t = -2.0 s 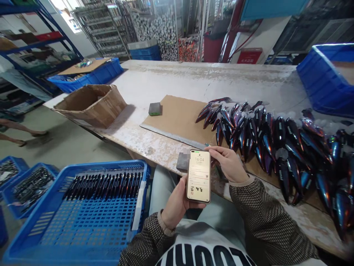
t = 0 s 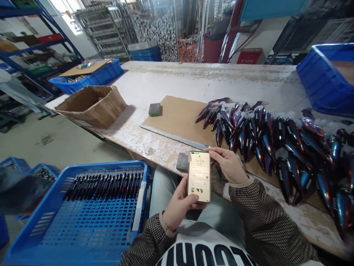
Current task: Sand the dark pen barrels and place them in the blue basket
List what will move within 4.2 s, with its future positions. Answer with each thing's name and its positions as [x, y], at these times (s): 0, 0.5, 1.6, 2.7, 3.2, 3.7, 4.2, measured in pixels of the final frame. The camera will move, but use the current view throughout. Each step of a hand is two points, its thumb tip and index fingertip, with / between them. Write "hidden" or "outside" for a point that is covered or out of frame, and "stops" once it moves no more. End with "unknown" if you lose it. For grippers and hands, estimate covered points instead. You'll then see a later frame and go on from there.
left hand: [201, 196]/[194, 175] [202, 198]/[195, 175] [202, 198]/[195, 175] [203, 200]/[196, 176] [201, 190]/[196, 176] [197, 184]/[196, 175] [202, 183]/[197, 175]

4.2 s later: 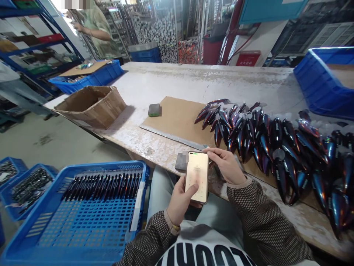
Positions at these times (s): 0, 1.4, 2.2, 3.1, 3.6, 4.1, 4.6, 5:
left hand: [200, 183]/[196, 175] [203, 190]/[197, 176] [204, 198]/[195, 174] [198, 184]/[196, 177] [191, 170]/[198, 169] [195, 168]/[199, 169] [188, 168]/[197, 167] [195, 168]/[200, 169]

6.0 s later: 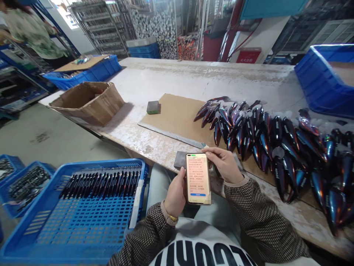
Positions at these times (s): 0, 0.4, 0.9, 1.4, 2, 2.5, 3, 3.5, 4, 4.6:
left hand: [185, 166]/[196, 164] [185, 166]/[196, 164] [186, 166]/[196, 164] [185, 166]/[196, 165] [185, 162]/[197, 163] [188, 160]/[197, 161] [184, 166]/[195, 169] [189, 163]/[194, 166] [187, 162]/[191, 169] [203, 202]/[200, 184]

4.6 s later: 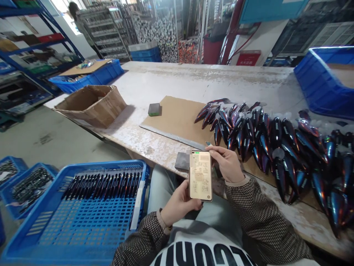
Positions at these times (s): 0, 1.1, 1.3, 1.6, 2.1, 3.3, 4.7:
left hand: [203, 202]/[201, 185] [207, 194]/[199, 175] [206, 192]/[199, 174] [200, 185]/[200, 174] [192, 176]/[199, 175] [195, 161]/[195, 164] [190, 180]/[198, 187]

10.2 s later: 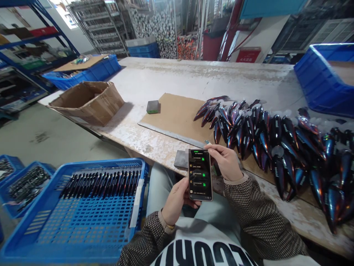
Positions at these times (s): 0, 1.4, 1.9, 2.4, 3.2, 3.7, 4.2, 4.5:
left hand: [190, 178]/[198, 184] [190, 178]/[198, 184] [190, 178]/[198, 184] [190, 178]/[198, 184] [197, 184]/[197, 185] [190, 169]/[194, 171] [192, 155]/[188, 164] [189, 159]/[189, 168]

